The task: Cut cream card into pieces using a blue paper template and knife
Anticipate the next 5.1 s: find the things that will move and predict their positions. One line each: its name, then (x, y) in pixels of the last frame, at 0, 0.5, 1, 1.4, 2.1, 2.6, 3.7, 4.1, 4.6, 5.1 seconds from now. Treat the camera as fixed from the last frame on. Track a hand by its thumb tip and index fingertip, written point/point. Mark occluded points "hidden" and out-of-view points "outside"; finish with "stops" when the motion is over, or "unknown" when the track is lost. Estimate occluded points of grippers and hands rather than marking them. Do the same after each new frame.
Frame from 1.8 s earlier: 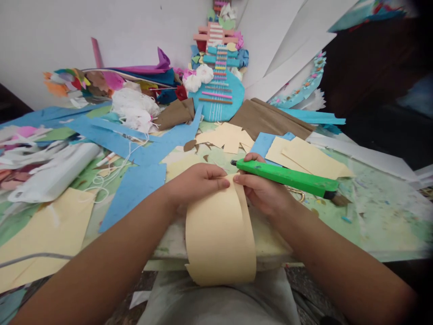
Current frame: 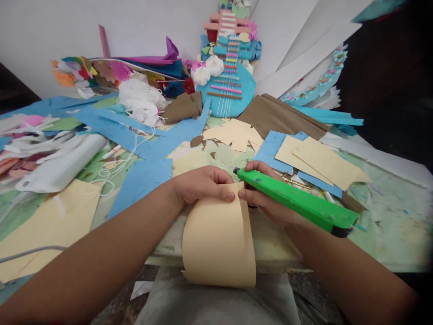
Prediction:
green utility knife: (295, 200) (290, 208) (287, 187) (292, 184) (259, 195) (236, 213) (275, 215) (278, 216) (318, 190) (332, 190)
large cream card sheet: (219, 239) (212, 238) (225, 235) (227, 232) (237, 251) (236, 258) (222, 215) (214, 213) (248, 217) (248, 217)
blue paper template: (142, 183) (142, 183) (142, 183) (142, 183) (142, 183) (142, 183) (139, 189) (173, 191) (219, 193) (216, 197)
left hand: (239, 199)/(234, 199) (232, 204)/(228, 201) (231, 176)/(221, 183) (219, 162)/(207, 169) outside unknown
right hand: (241, 192)/(247, 171) (241, 190)/(252, 169) (251, 172)/(265, 158) (258, 165)/(270, 156) (245, 184)/(249, 166) (225, 210)/(222, 189) (256, 196)/(252, 182) (256, 197)/(255, 186) (288, 166)/(293, 158) (291, 164)/(292, 146)

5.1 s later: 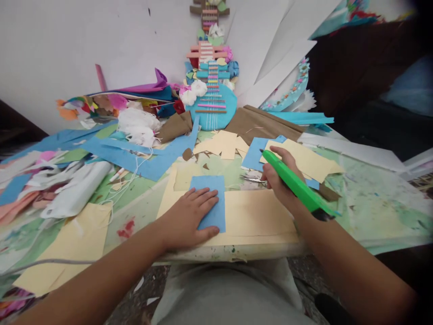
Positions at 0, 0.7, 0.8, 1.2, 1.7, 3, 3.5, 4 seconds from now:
green utility knife: (296, 185) (283, 163) (285, 161) (284, 165) (282, 172) (295, 186) (296, 168) hidden
blue paper template: (209, 203) (211, 216) stops
right hand: (263, 168)/(265, 153) (254, 159)/(247, 157) (259, 153)/(250, 157) (257, 159)/(257, 161) (250, 171)/(253, 168) (251, 180)/(253, 180) (265, 160)/(265, 162) unknown

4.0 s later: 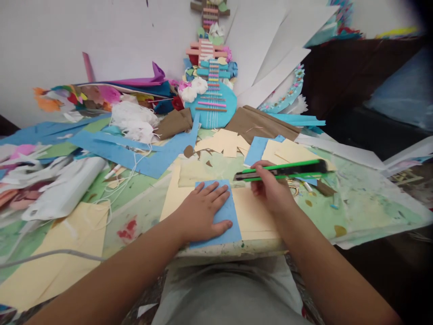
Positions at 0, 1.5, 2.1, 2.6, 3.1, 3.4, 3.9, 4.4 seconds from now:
green utility knife: hidden (272, 182) (272, 181) (276, 183) (271, 181) (271, 182) (271, 186) (275, 194)

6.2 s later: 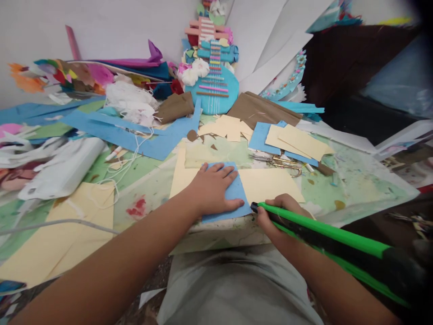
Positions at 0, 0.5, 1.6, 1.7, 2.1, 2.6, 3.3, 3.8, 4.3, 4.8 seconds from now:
green utility knife: (328, 246) (288, 184) (263, 186) (262, 187) (257, 189) (250, 190) (257, 189) (253, 188) (258, 186) (277, 157)
blue paper template: (227, 191) (200, 195) (190, 187) stops
small cream card piece: hidden hidden hidden hidden hidden hidden (284, 192) (283, 193) (288, 191) (291, 170)
left hand: (244, 204)/(238, 173) (215, 196)/(215, 174) (241, 192)/(238, 170) (244, 197)/(238, 170) (245, 203)/(239, 169) (246, 203)/(239, 170) (247, 203)/(242, 173) (249, 219)/(240, 175) (249, 218)/(238, 174) unknown
right hand: (262, 207)/(273, 211) (261, 162)/(254, 159) (251, 173)/(243, 162) (252, 173)/(241, 164) (253, 173)/(242, 166) (254, 179)/(244, 166) (256, 177)/(251, 161) (256, 178)/(248, 163) (254, 175)/(250, 160) (274, 148)/(276, 132)

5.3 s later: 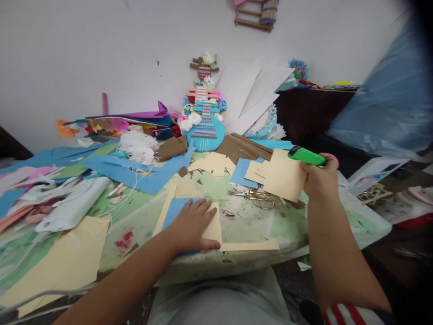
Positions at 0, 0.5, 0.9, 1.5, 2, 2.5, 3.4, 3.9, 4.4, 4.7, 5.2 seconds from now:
green utility knife: (306, 157) (296, 161) (304, 179) (258, 292) (257, 287) (248, 285) (232, 164) (205, 254) (228, 253) (270, 256) (227, 248)
large cream card sheet: (208, 228) (208, 228) (208, 228) (200, 242) (186, 238) (191, 236) (192, 216) (172, 239) (181, 238) (211, 251) (197, 266)
blue paper template: (178, 218) (166, 231) (159, 236) (150, 238) (108, 252) (129, 236) (159, 248) (128, 201) (164, 203) (189, 232) (201, 239)
left hand: (219, 248)/(216, 211) (207, 256)/(207, 225) (188, 264)/(204, 232) (178, 268)/(200, 240) (135, 268)/(157, 230) (143, 258)/(165, 241) (191, 278)/(200, 267) (134, 214)/(154, 198) (157, 231)/(176, 217) (206, 277)/(220, 261) (211, 280)/(215, 276)
right hand: (305, 165)/(324, 157) (296, 165)/(312, 158) (301, 176)/(313, 167) (244, 264)/(239, 256) (244, 272)/(242, 258) (232, 275)/(229, 256) (239, 162)/(236, 148) (199, 249)/(198, 227) (214, 235)/(208, 237) (247, 242)/(240, 227) (221, 235)/(214, 228)

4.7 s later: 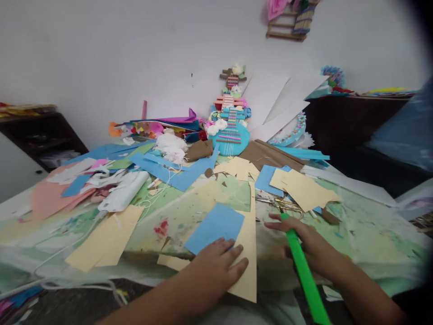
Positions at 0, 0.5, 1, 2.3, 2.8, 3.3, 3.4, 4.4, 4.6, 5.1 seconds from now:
green utility knife: (302, 266) (254, 251) (249, 252) (305, 209) (289, 216) (282, 215) (282, 215) (282, 215) (282, 215) (280, 223)
large cream card sheet: (240, 250) (231, 263) stops
blue paper template: (215, 229) (228, 237) (227, 239) (227, 245) stops
left hand: (233, 275)/(246, 262) (243, 278)/(245, 274) (221, 257)/(225, 255) (236, 244)/(239, 224) (242, 248)/(246, 225) (242, 248)/(247, 220) (241, 248)/(246, 219) unknown
right hand: (276, 248)/(269, 231) (247, 237)/(240, 229) (238, 241)/(235, 229) (269, 195)/(268, 194) (258, 204)/(257, 203) (252, 208)/(253, 207) (253, 209)/(254, 208) (252, 209)/(254, 207) (253, 209)/(256, 208) (250, 214)/(255, 215)

